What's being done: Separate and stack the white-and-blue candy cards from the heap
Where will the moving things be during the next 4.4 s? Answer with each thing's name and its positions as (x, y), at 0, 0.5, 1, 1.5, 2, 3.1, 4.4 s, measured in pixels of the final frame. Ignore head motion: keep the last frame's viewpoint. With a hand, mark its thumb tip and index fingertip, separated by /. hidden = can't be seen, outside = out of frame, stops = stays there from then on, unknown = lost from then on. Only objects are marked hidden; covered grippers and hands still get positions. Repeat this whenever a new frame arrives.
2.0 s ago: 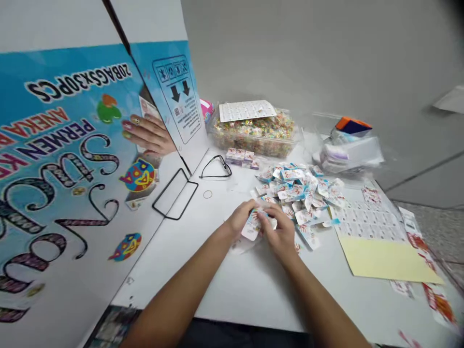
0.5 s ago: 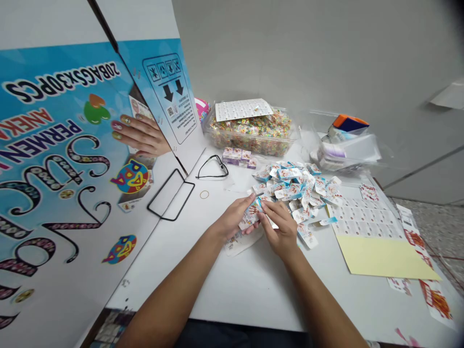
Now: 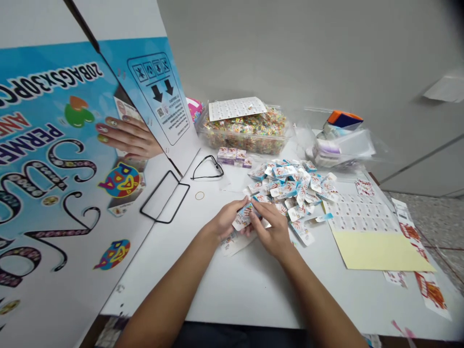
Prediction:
white-and-blue candy card: hidden (225, 235) (227, 240) (246, 207) (248, 223) (243, 226) (255, 220)
left hand: (251, 196)/(256, 216) (227, 184)/(227, 191) (217, 182)/(219, 187) (243, 194)/(257, 212) (257, 220)/(262, 228) (260, 217)/(262, 222) (263, 216)/(270, 214)
right hand: (252, 215)/(247, 202) (283, 200)/(284, 193) (227, 258)/(229, 255) (251, 225)/(242, 220) (258, 227)/(252, 205) (250, 232)/(247, 227) (265, 211)/(266, 218)

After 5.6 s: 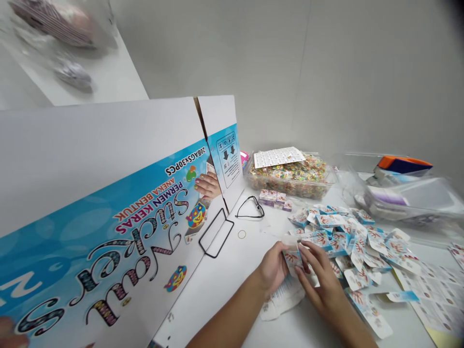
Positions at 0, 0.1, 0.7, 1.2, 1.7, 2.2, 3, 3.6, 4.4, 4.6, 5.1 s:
white-and-blue candy card: (293, 261) (290, 261) (290, 269) (297, 273) (296, 272) (297, 272) hidden hidden hidden hidden hidden
white-and-blue candy card: hidden hidden hidden hidden hidden hidden (274, 297) (267, 294) (286, 252) (289, 261) (294, 269)
left hand: (290, 244)/(303, 247) (289, 248)/(302, 251) (290, 249)/(299, 250) (299, 247)/(314, 260) (295, 241)/(310, 262) (304, 250)/(303, 262) (282, 231)/(288, 237) (259, 226)/(264, 229) (289, 236)/(299, 251) (295, 245)/(300, 253) (300, 259)/(305, 268)
right hand: (301, 269)/(297, 247) (296, 271)/(294, 247) (296, 271)/(292, 259) (305, 261)/(309, 243) (303, 259)/(300, 255) (305, 256)/(302, 262) (350, 250)/(365, 237) (273, 314)/(268, 309) (296, 276)/(283, 266) (298, 272)/(292, 253) (304, 278)/(297, 271)

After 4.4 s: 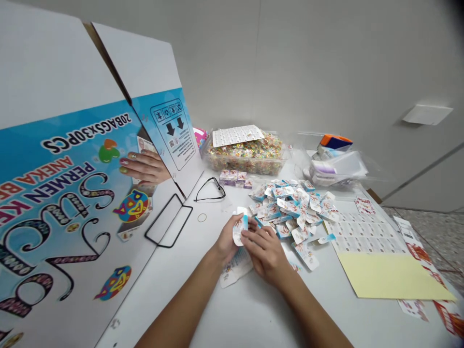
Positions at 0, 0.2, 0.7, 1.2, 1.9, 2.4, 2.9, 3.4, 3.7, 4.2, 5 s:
white-and-blue candy card: (241, 228) (243, 235) (247, 242) (252, 253) (246, 236) (245, 244) (247, 246) hidden hidden hidden hidden
white-and-blue candy card: hidden hidden hidden hidden hidden hidden hidden (227, 266) (227, 266) (229, 257) (250, 248)
left hand: (245, 212)/(254, 224) (251, 219)/(255, 226) (254, 231)/(259, 238) (268, 248)/(264, 255) (248, 218)/(255, 237) (240, 209)/(261, 226) (242, 210)/(261, 226) (231, 204)/(239, 210) (216, 201)/(225, 208) (219, 201)/(225, 208) (249, 226)/(268, 242)
right hand: (251, 247)/(239, 241) (253, 243)/(248, 227) (257, 247)/(250, 243) (265, 245)/(262, 247) (250, 243)/(254, 225) (256, 235)/(255, 224) (254, 238)/(252, 238) (291, 216)/(296, 201) (237, 271)/(229, 255) (234, 270)/(233, 272) (250, 249)/(248, 227)

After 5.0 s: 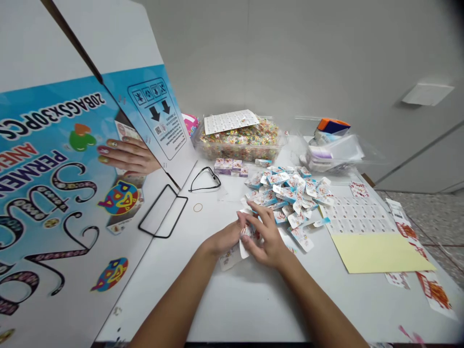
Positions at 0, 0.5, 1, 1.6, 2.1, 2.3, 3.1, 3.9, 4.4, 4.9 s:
white-and-blue candy card: (246, 235) (249, 222) (240, 230) (248, 224) (250, 223) (247, 223) hidden hidden hidden hidden
white-and-blue candy card: hidden hidden hidden hidden hidden hidden (225, 253) (238, 227) stops
left hand: (245, 213)/(265, 228) (249, 210)/(246, 225) unknown
right hand: (247, 235)/(243, 215) (258, 228)/(254, 216) (244, 236)/(246, 216) (262, 215)/(264, 210) (261, 215)/(261, 216) (259, 218)/(258, 220) (281, 204)/(287, 192) (246, 236)/(237, 232) (244, 238)/(241, 221) (243, 234)/(241, 211)

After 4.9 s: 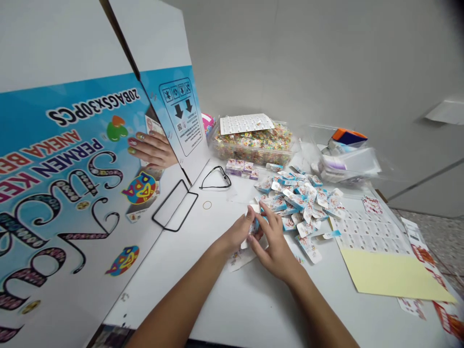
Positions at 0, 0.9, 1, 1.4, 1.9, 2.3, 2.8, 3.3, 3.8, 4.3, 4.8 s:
white-and-blue candy card: (252, 229) (252, 233) (252, 235) (252, 236) (252, 236) (284, 200) hidden hidden hidden hidden hidden
white-and-blue candy card: hidden hidden hidden hidden hidden (235, 254) (232, 252) (264, 217) (257, 224) (251, 228) (253, 232)
left hand: (251, 204)/(262, 233) (257, 211)/(261, 225) (259, 217)/(260, 232) (247, 202)/(272, 222) (248, 202)/(271, 216) (233, 196)/(249, 200) (208, 190)/(225, 195) (241, 195)/(251, 208) (266, 232)/(269, 236) (252, 203)/(263, 227) (260, 214)/(264, 212)
right hand: (254, 237)/(254, 213) (256, 233)/(256, 222) (258, 232)/(256, 225) (264, 228)/(260, 228) (261, 229)/(259, 231) (293, 212)/(300, 203) (233, 272)/(225, 250) (272, 230)/(269, 222) (262, 239)/(263, 215) (257, 235)/(258, 215) (256, 230)/(257, 230)

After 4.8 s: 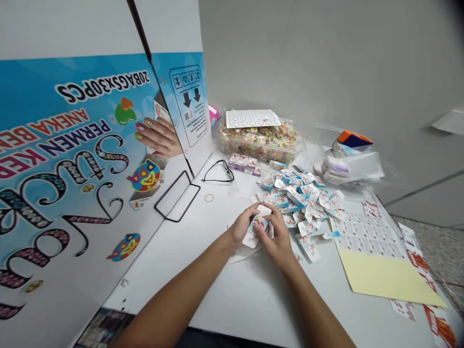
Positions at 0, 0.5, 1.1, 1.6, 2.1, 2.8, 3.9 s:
white-and-blue candy card: hidden hidden hidden hidden hidden (235, 244) (251, 210)
left hand: (263, 210)/(267, 208) (264, 222)/(271, 215) (253, 196)/(266, 213) (252, 198)/(268, 212) (248, 196)/(266, 209) (208, 181)/(225, 187) (263, 205)/(264, 215)
right hand: (258, 225)/(259, 226) (260, 227)/(257, 229) (261, 227)/(261, 213) (262, 222)/(262, 223) (258, 228)/(254, 224) (237, 259)/(232, 242) (255, 238)/(249, 229)

